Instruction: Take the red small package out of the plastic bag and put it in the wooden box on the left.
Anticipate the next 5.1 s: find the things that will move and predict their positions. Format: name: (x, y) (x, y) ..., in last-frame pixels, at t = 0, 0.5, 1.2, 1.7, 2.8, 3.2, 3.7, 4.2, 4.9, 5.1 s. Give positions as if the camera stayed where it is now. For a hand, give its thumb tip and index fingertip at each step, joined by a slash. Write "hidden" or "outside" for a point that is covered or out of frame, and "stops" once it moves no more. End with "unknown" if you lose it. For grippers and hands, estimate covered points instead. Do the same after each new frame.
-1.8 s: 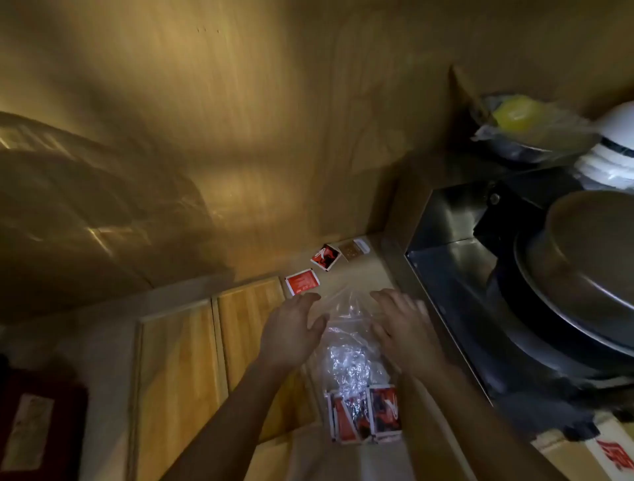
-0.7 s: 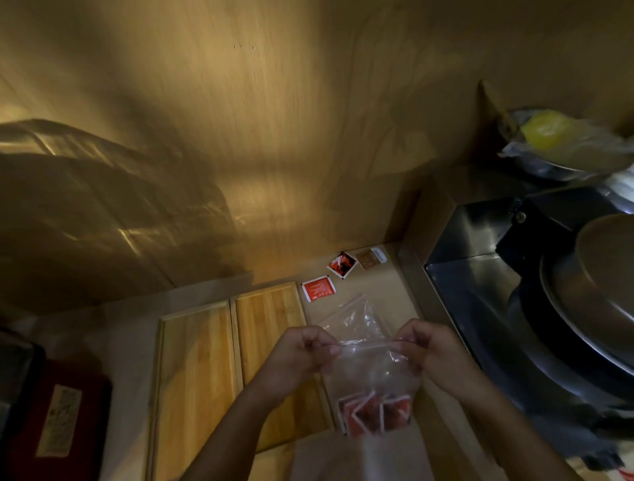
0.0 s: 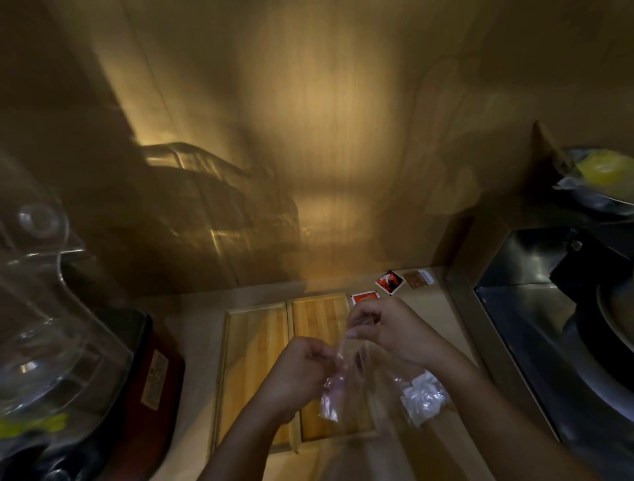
clear plastic zip bag: (345, 380) (328, 380) (329, 377) (318, 391) (313, 391) (299, 376) (298, 378) (293, 382) (294, 400) (294, 405)
bunch of red packets: (349, 387) (334, 416) (333, 433) (327, 427) (318, 416) (309, 390) (307, 387) (308, 382) (298, 397) (299, 402)
left hand: (341, 359)/(347, 369) (322, 361)/(321, 378) (337, 373)/(335, 381) (316, 380)/(324, 382) (310, 370)/(312, 379) (316, 377)/(313, 395) (298, 400)/(304, 410) (301, 406)/(296, 412) (280, 398)/(289, 381) (295, 387)/(288, 399)
right hand: (343, 334)/(349, 332) (330, 373)/(332, 376) (322, 386)/(326, 397) (325, 394)/(325, 388) (323, 392)/(317, 401) (316, 380)/(305, 394) (308, 395)/(308, 406) (303, 397)/(302, 394) (306, 392)/(302, 378) (297, 379)/(304, 377)

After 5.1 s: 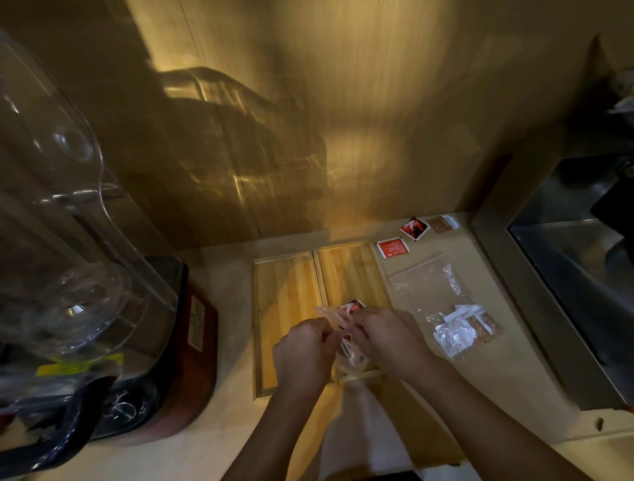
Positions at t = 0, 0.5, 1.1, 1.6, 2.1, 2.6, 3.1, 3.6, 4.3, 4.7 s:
clear plastic zip bag: (347, 337) (356, 332) (359, 313) (391, 319) (399, 330) (331, 316) (293, 317) (292, 317) (293, 315) (284, 312)
bunch of red packets: (351, 334) (360, 335) (366, 327) (344, 367) (377, 381) (333, 342) (305, 345) (303, 346) (304, 339) (289, 319)
left hand: (342, 322)/(334, 334) (314, 306)/(306, 324) (367, 325)/(359, 334) (382, 302)/(375, 305) (394, 263)/(396, 275) (270, 264)/(285, 273) (250, 289)/(258, 283) (252, 294)/(241, 289) (273, 358)/(275, 350) (250, 354)/(254, 348)
right hand: (345, 314)/(348, 314) (373, 294)/(391, 317) (382, 289)/(405, 311) (415, 277)/(408, 287) (425, 376)/(393, 356) (375, 359)/(388, 359) (329, 358)/(335, 360) (330, 355)/(330, 355) (328, 356)/(328, 356) (317, 331)/(317, 329)

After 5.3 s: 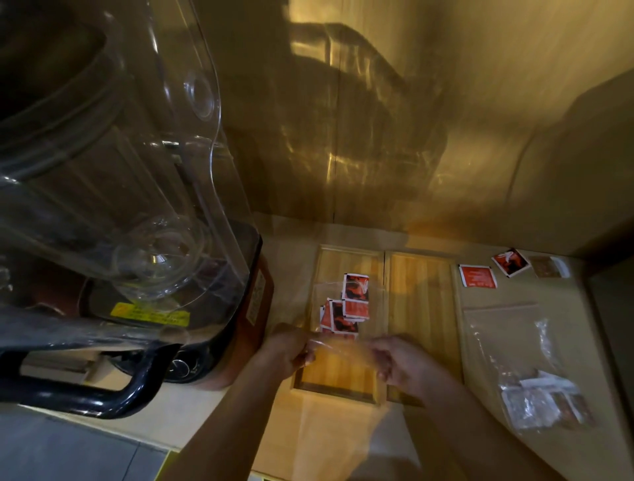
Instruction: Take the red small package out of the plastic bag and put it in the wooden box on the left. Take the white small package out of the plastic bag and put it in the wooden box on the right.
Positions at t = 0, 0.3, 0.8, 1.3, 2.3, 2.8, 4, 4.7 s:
clear plastic zip bag: (344, 322) (340, 336) (343, 332) (361, 339) (557, 455) (582, 464) (542, 432) (542, 432)
clear plastic zip bag: (525, 365) (525, 365) (525, 365) (525, 365) (525, 365) (525, 365) (575, 282) (448, 332)
bunch of red packets: (345, 305) (344, 292) stops
bunch of white and brown packets: (545, 400) (545, 400) (545, 400) (545, 400) (545, 400) (545, 400) (565, 312) (447, 358)
left hand: (325, 337)/(325, 340) (316, 349)/(320, 346) (329, 323)/(329, 321) (331, 322)/(336, 328) (498, 416)/(502, 425) (500, 345)/(498, 358) (542, 273)/(549, 275) (434, 306)/(439, 326)
right hand: (364, 346)/(359, 348) (370, 347)/(373, 349) (364, 323)/(360, 327) (397, 334)/(388, 332) (590, 456)/(593, 464) (601, 393)/(595, 398) (608, 282)/(620, 288) (453, 305)/(467, 313)

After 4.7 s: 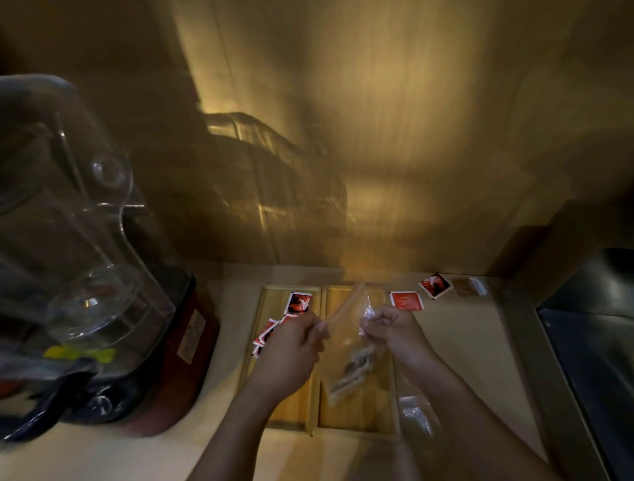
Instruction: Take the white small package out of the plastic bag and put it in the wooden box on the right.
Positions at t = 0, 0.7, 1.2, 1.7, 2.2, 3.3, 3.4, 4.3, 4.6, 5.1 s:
clear plastic zip bag: (349, 345) (351, 366) (358, 370) (351, 370) (356, 372) (355, 367) (356, 364) (369, 365) (365, 361) (361, 383)
bunch of white and brown packets: (353, 371) (342, 396) (344, 408) (332, 416) (338, 418) (350, 386) (350, 382) (354, 370) (354, 367) (356, 412)
left hand: (325, 321)/(331, 338) (347, 366)/(343, 376) (359, 383)/(351, 376) (352, 384)/(352, 387) (358, 389)/(348, 397) (355, 396)/(354, 412) (355, 395)/(358, 411) (367, 398)/(376, 406) (369, 369)/(364, 379) (353, 374)/(362, 370)
right hand: (358, 322)/(365, 327) (340, 338)/(354, 363) (355, 372)/(344, 383) (333, 371)/(340, 380) (343, 375)/(350, 385) (357, 380)/(362, 397) (362, 387)/(363, 403) (372, 411)/(382, 415) (368, 374)/(382, 394) (362, 370)/(364, 368)

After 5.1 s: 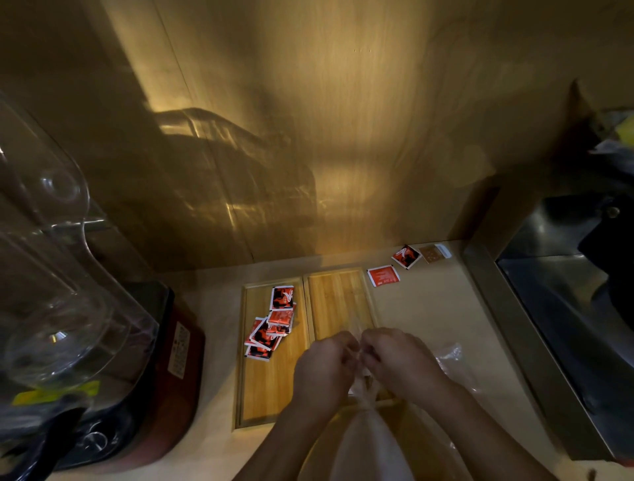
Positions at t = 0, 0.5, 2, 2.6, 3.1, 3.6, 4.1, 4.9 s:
clear plastic zip bag: (361, 357) (356, 357) (347, 328) (344, 348) (349, 355) (352, 352) (349, 340) (349, 328)
bunch of white and brown packets: (361, 385) (351, 365) (336, 369) (352, 382) (352, 379) (358, 376) (349, 350) (337, 313)
left hand: (352, 351)/(359, 345) (319, 326)/(321, 340) (333, 285)/(333, 297) (310, 298)/(316, 302) (315, 304)/(317, 304) (361, 390)/(341, 360) (321, 365)/(326, 365) (320, 337)/(326, 336)
right hand: (360, 345)/(361, 343) (380, 323)/(390, 332) (358, 359)/(350, 341) (383, 362)/(390, 372) (386, 366)/(388, 370) (386, 369)/(387, 377) (383, 347)/(382, 356) (366, 335)/(373, 343)

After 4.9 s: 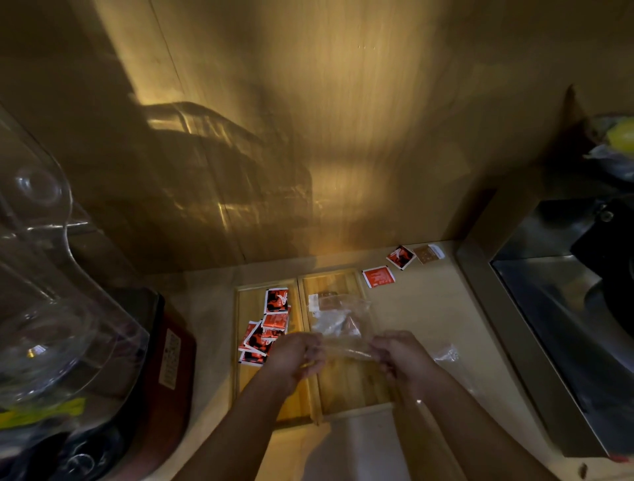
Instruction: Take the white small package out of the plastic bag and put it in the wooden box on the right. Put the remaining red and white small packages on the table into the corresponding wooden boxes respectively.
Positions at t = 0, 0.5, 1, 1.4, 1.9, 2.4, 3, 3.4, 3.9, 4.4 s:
clear plastic zip bag: (343, 329) (357, 378) (348, 324) (371, 352) (421, 408) (415, 405) (416, 386) stops
left hand: (319, 342)/(325, 341) (330, 386)/(331, 390) (315, 322)/(322, 322) (363, 352)/(359, 353) (418, 396)/(422, 401) (410, 405)/(426, 421) (399, 276)/(393, 281) (384, 248)/(378, 245) (376, 275)/(368, 256) (370, 260)/(371, 260)
right hand: (366, 339)/(374, 347) (375, 367)/(380, 385) (372, 326)/(366, 330) (412, 353)/(419, 364) (481, 398)/(497, 411) (486, 408)/(496, 418) (455, 294)/(456, 300) (419, 238)/(416, 241) (402, 263)/(391, 243) (398, 252)/(407, 251)

